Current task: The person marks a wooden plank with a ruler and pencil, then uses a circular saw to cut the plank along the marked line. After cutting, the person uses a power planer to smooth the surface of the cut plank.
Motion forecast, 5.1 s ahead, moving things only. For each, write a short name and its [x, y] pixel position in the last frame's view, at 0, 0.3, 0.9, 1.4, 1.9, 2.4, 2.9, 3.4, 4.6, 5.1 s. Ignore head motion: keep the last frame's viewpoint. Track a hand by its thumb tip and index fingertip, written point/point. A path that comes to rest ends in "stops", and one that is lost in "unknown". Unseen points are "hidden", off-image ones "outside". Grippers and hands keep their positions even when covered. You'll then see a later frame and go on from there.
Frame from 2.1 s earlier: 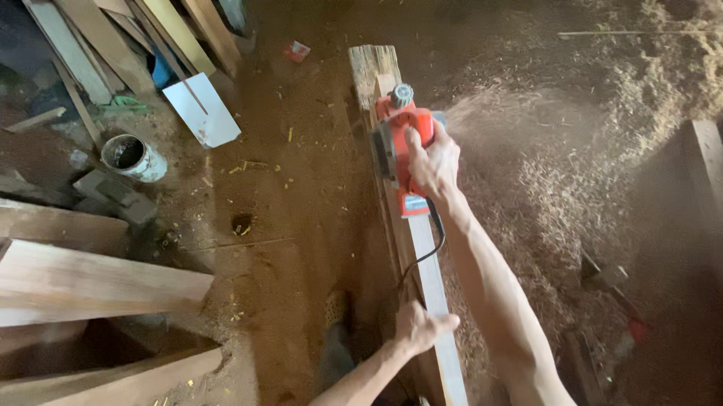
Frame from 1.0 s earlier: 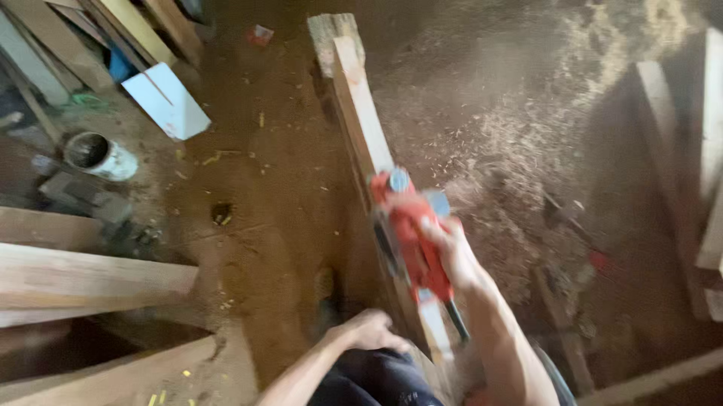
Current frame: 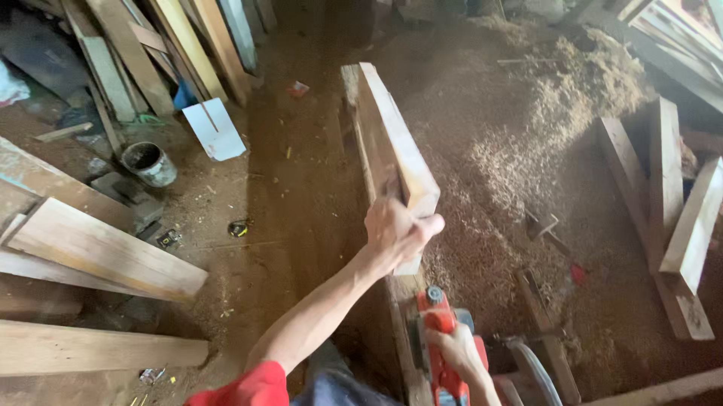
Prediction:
orange electric hand planer: [443, 344] [442, 340] [439, 348] [433, 346] [472, 369] [434, 360] [420, 305] [445, 292] [459, 352] [461, 336]
wide wooden plank: [393, 152] [399, 140] [396, 141] [384, 144] [388, 211] [393, 227] [392, 225] [396, 204] [392, 192] [392, 188]
left hand: [434, 220]/[397, 167] [445, 197]/[402, 144] [449, 187]/[392, 133] [442, 204]/[396, 152] [432, 328]/[394, 285] [416, 331]/[390, 294] [413, 346]/[407, 330] [379, 318]/[381, 284] [426, 202]/[429, 171] [409, 187]/[398, 169]
right hand: [431, 333]/[433, 328] [431, 338]/[433, 334] [427, 344]/[430, 339] [431, 336]/[431, 339] [495, 361]/[483, 360] [452, 380]/[439, 368] [432, 307]/[424, 319] [456, 297]/[452, 289] [456, 346]/[458, 346] [445, 341]/[451, 331]

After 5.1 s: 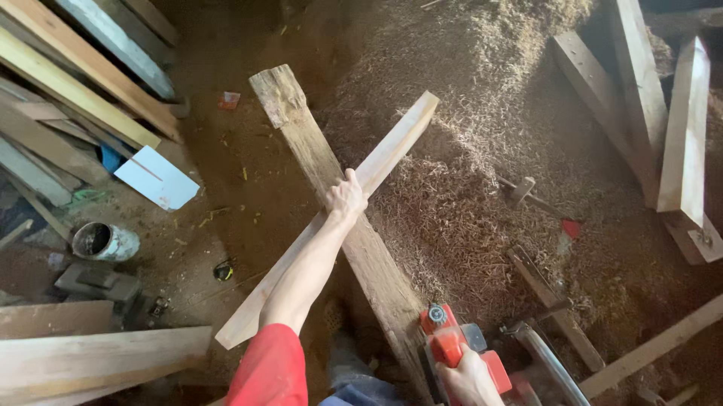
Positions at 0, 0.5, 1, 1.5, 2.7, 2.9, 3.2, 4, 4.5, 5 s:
orange electric hand planer: [454, 352] [461, 363] [458, 371] [444, 375] [437, 360] [437, 362] [463, 382] outside [401, 368] [371, 299]
wide wooden plank: [337, 212] [346, 208] [318, 238] [335, 270] [303, 263] [326, 244] [342, 243] [359, 268] [345, 251] [334, 225]
left hand: [365, 193]/[346, 175] [277, 301]/[257, 278] [354, 340]/[328, 328] [349, 332]/[349, 326] [315, 370]/[295, 331] [345, 372]/[316, 333] [418, 347]/[379, 325] [353, 312]/[377, 307] [364, 321]/[383, 315] [383, 333]/[387, 321]
right hand: [438, 364]/[443, 346] [448, 369]/[444, 353] [444, 369]/[448, 358] [441, 368]/[443, 360] [435, 362]/[437, 361] [434, 366]/[439, 369] [464, 368]/[459, 373] outside [405, 375]/[404, 389] [366, 298]/[368, 301]

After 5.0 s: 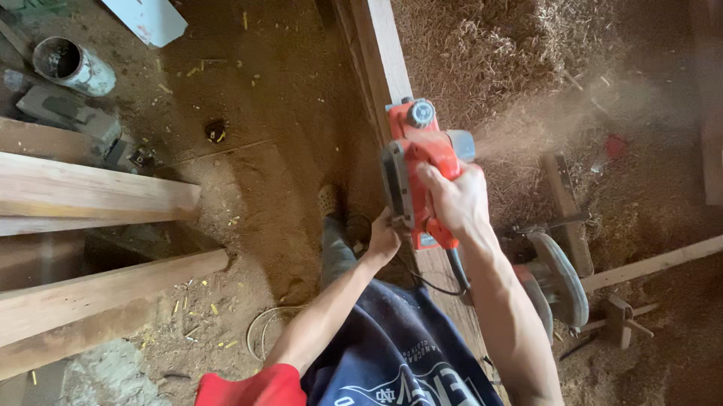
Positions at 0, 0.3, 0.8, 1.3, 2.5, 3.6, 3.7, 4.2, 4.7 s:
orange electric hand planer: [426, 171] [420, 154] [416, 124] [414, 125] [386, 7] outside [444, 98] [469, 281] [470, 279]
wide wooden plank: [384, 79] [386, 69] [383, 52] [387, 42] [407, 126] [407, 121] [394, 82] [376, 94] [376, 166]
left hand: [402, 216]/[407, 206] [413, 238]/[413, 207] [412, 227]/[409, 191] [413, 237]/[414, 210] [437, 166]/[408, 142] [422, 192]/[389, 147] [411, 212]/[389, 169] [432, 235]/[386, 199] [377, 301]/[369, 245]
right hand: [422, 169]/[420, 174] [418, 144]/[417, 153] [430, 107]/[415, 128] [429, 105]/[413, 122] outside [423, 28]/[428, 8] [461, 120]/[462, 90] [465, 273]/[470, 264] [448, 269]/[457, 264]

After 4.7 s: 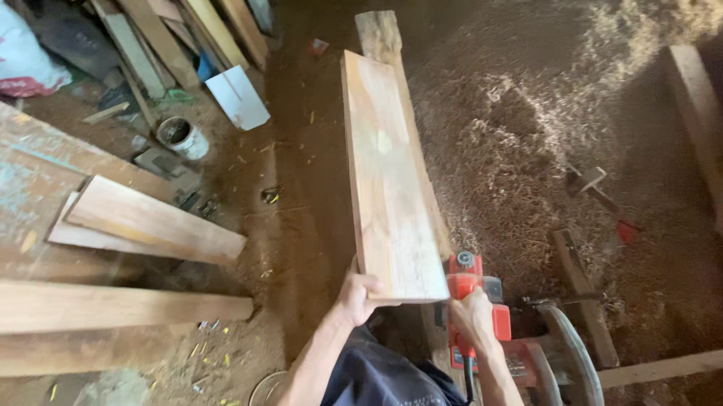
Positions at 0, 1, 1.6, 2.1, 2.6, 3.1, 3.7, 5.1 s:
orange electric hand planer: [472, 307] [459, 306] [459, 306] [486, 324] [484, 313] [466, 307] [463, 296] [490, 270]
wide wooden plank: [391, 175] [399, 134] [403, 129] [389, 190] [380, 205] [401, 181] [407, 182] [395, 164]
left hand: [378, 283]/[379, 247] [356, 161]/[396, 155] [365, 150]/[404, 144] [382, 268]/[379, 279] [375, 286]/[353, 308] [373, 287]/[373, 264] [351, 254]/[334, 267] [392, 258]/[368, 276]
right hand: [451, 294]/[461, 292] [454, 300]/[459, 292] [452, 299]/[458, 289] [497, 307]/[485, 312] [497, 311]/[491, 324] [476, 301]/[474, 316] [479, 293]/[471, 303] [487, 269]/[502, 273]

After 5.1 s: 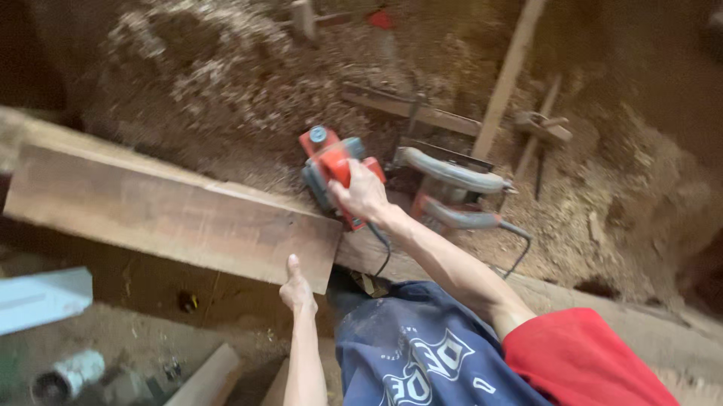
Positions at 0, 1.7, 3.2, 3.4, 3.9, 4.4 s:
orange electric hand planer: [337, 175] [320, 193] [395, 210] [401, 220] [290, 260] [95, 206]
wide wooden plank: [181, 217] [172, 260] [224, 260] [229, 245] [195, 228] [207, 245]
red and grey circular saw: [452, 189] [507, 169] [519, 207] stops
left hand: [293, 256]/[305, 280] [284, 285]/[285, 283] [318, 291]/[305, 288] [319, 280]/[301, 275] [218, 261]/[224, 269] [231, 274]/[235, 280]
right hand: [332, 183]/[343, 166] [470, 196]/[476, 184] [395, 212]/[392, 205] [407, 230]/[408, 223] [294, 271]/[301, 266] [67, 207]/[82, 192]

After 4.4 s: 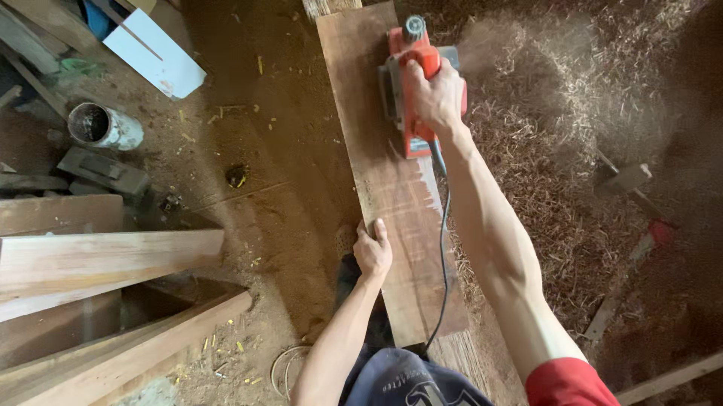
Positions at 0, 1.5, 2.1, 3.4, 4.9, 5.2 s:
orange electric hand planer: [420, 88] [410, 257] [398, 247] [391, 234] [400, 75] [449, 163]
wide wooden plank: [390, 180] [392, 166] [408, 155] [421, 155] [393, 177] [395, 177]
left hand: [380, 220]/[363, 219] [361, 231]/[375, 225] [362, 264]/[388, 266] [379, 281]/[401, 288] [376, 207]/[369, 214] [385, 203]/[376, 214]
right hand: [416, 69]/[424, 68] [424, 270]/[422, 255] [412, 255]/[404, 240] [397, 238]/[403, 228] [401, 60]/[417, 38] [456, 176]/[472, 149]

